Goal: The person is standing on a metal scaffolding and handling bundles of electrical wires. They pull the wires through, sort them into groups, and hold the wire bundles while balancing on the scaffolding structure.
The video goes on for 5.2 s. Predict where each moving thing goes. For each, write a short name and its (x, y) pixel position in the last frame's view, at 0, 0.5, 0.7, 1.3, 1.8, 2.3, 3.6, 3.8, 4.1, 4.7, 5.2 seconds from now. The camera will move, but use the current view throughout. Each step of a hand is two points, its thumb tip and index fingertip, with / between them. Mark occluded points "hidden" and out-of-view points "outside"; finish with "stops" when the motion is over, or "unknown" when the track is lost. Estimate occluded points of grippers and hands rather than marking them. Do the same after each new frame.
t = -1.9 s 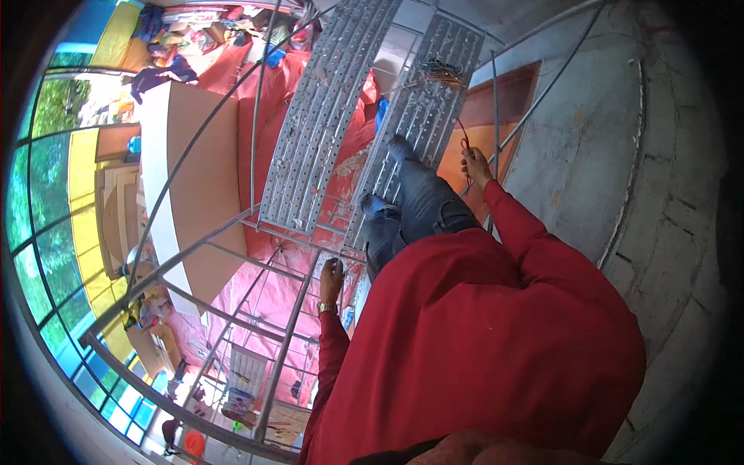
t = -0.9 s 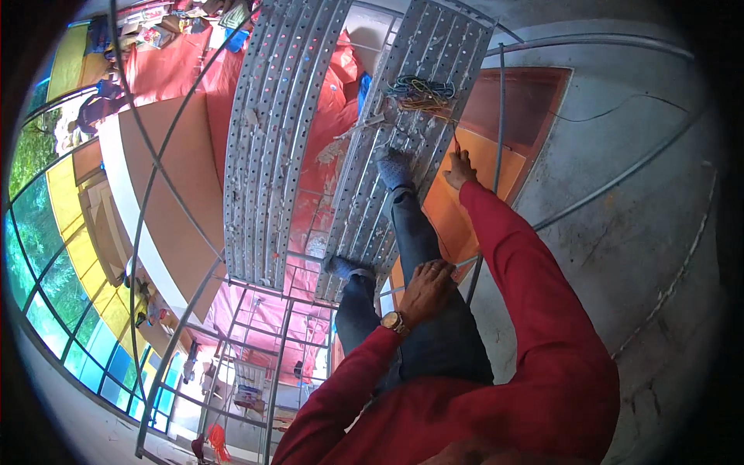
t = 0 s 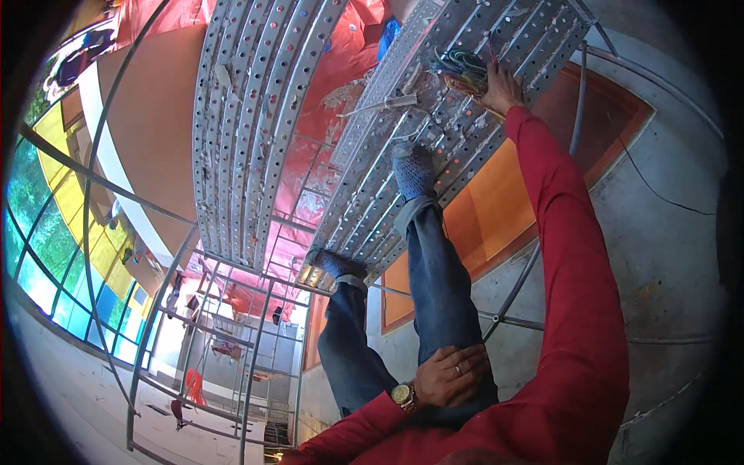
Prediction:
black wire bundle: (463, 64) (480, 137) (459, 228) (219, 439) (214, 447) (197, 439) (143, 406) (143, 413) (134, 430) outside (185, 437)
yellow and red wire bundle: (465, 84) (474, 190) (456, 274) (254, 440) outside (224, 457) outside outside outside outside outside
left hand: (474, 385)/(487, 367) (485, 359)/(488, 343) (452, 361)/(418, 315) (250, 437)/(237, 412) outside (234, 458)/(226, 448) outside outside outside outside outside
right hand: (479, 100)/(492, 59) (474, 192)/(477, 155) (458, 272)/(456, 222) (264, 440)/(256, 420) (228, 443)/(234, 438) (209, 439)/(215, 434) (132, 398)/(149, 398) (146, 414)/(151, 401) (137, 435)/(142, 418) outside (184, 443)/(186, 442)

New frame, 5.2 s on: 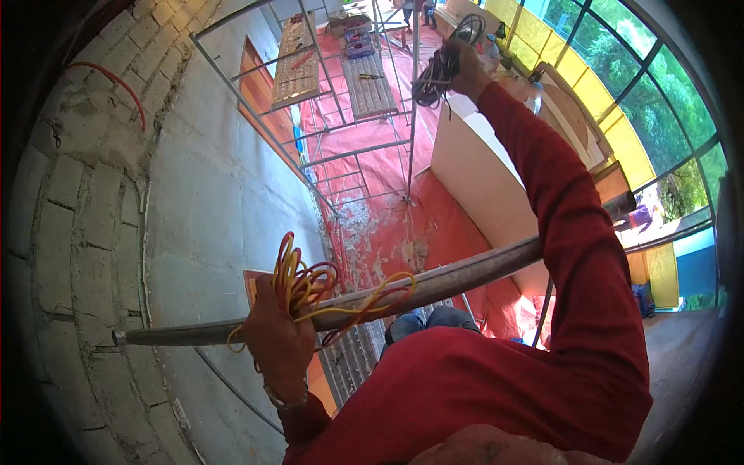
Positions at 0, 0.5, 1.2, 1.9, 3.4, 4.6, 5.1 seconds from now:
black wire bundle: (445, 65) (422, 124) (411, 204) (425, 257) hidden hidden hidden
yellow and red wire bundle: (302, 291) (306, 301) (288, 309) (291, 310) (310, 306) (187, 168) (293, 169)
left hand: (299, 292)/(282, 285) (307, 300)/(283, 290) (298, 301)/(273, 295) (301, 307)/(275, 297) (305, 305)/(281, 297) (208, 166)/(190, 162) (315, 166)/(302, 163)
right hand: (448, 40)/(442, 49) (417, 108)/(417, 117) (408, 194)/(406, 199) (419, 248)/(419, 247) (401, 213)/(401, 210) (315, 200)/(293, 178) (320, 149)/(307, 146)

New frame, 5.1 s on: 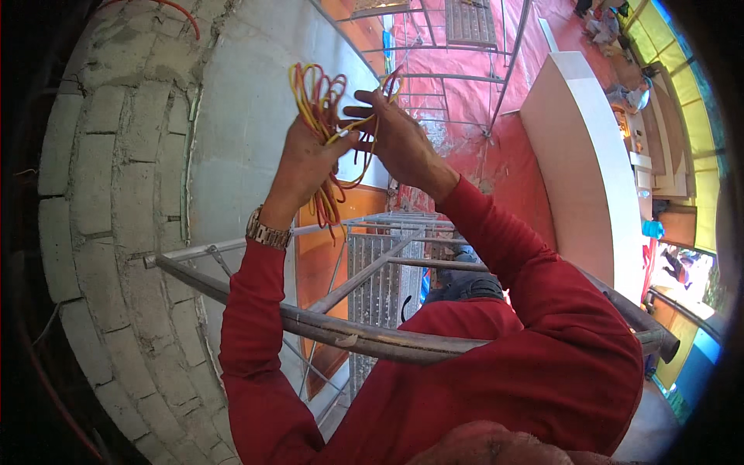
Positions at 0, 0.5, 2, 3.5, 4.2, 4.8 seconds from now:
yellow and red wire bundle: (325, 134) (337, 152) hidden hidden hidden hidden
left hand: (355, 134)/(340, 126) (346, 133)/(355, 129) (401, 167)/(394, 139) (377, 191)/(373, 160) (392, 208)/(400, 174) outside
right hand: (363, 113)/(353, 100) (338, 153)/(345, 124) outside (462, 162)/(465, 160) (441, 161)/(437, 134) (470, 251)/(467, 218)

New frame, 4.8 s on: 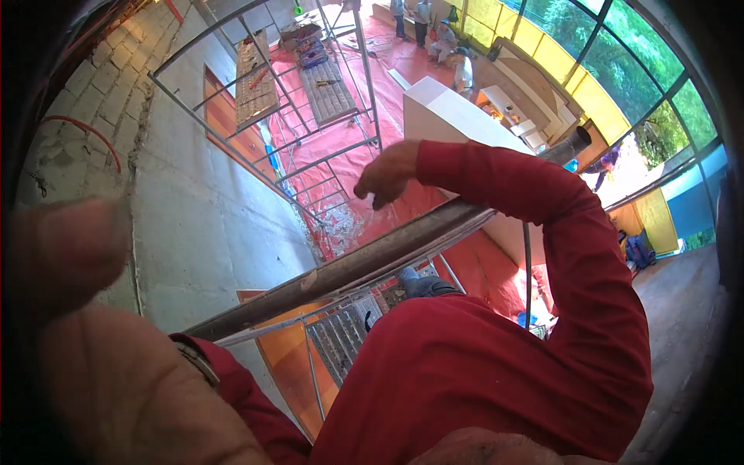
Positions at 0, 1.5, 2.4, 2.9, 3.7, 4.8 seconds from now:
left hand: (220, 418)/(140, 350) (185, 280)/(171, 273) (199, 278)/(189, 272) stops
right hand: (376, 210)/(364, 195) (371, 213)/(360, 196) (372, 213)/(360, 197) (366, 208)/(350, 189) (371, 208)/(350, 188) (372, 198)/(354, 183)

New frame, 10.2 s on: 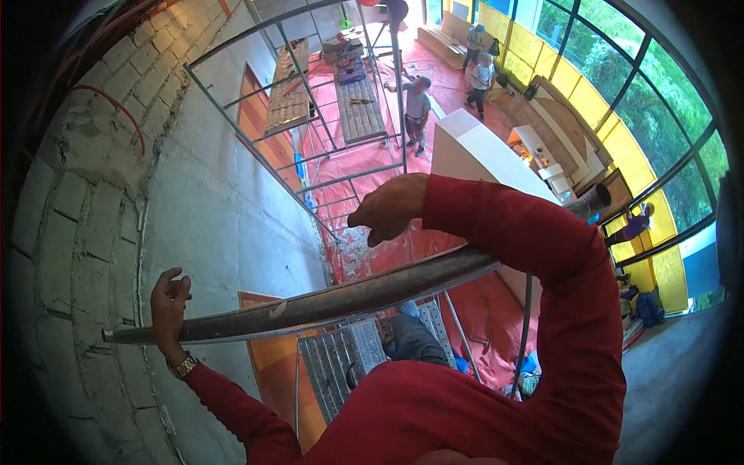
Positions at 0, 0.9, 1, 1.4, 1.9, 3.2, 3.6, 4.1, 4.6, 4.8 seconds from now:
left hand: (186, 279)/(180, 273) (185, 279)/(180, 272) (186, 280)/(179, 271) (188, 278)/(182, 272) (202, 277)/(191, 271) (175, 282)/(178, 290) (183, 288)/(181, 294) (190, 300)/(186, 296) (43, 213)/(39, 220) unknown
right hand: (374, 246)/(359, 226) (374, 246)/(354, 222) (374, 247)/(354, 222) (378, 247)/(360, 224) (386, 248)/(366, 223) (254, 342)/(220, 311) (274, 324)/(238, 300) (282, 333)/(245, 304) (269, 326)/(235, 303) (264, 329)/(247, 303)

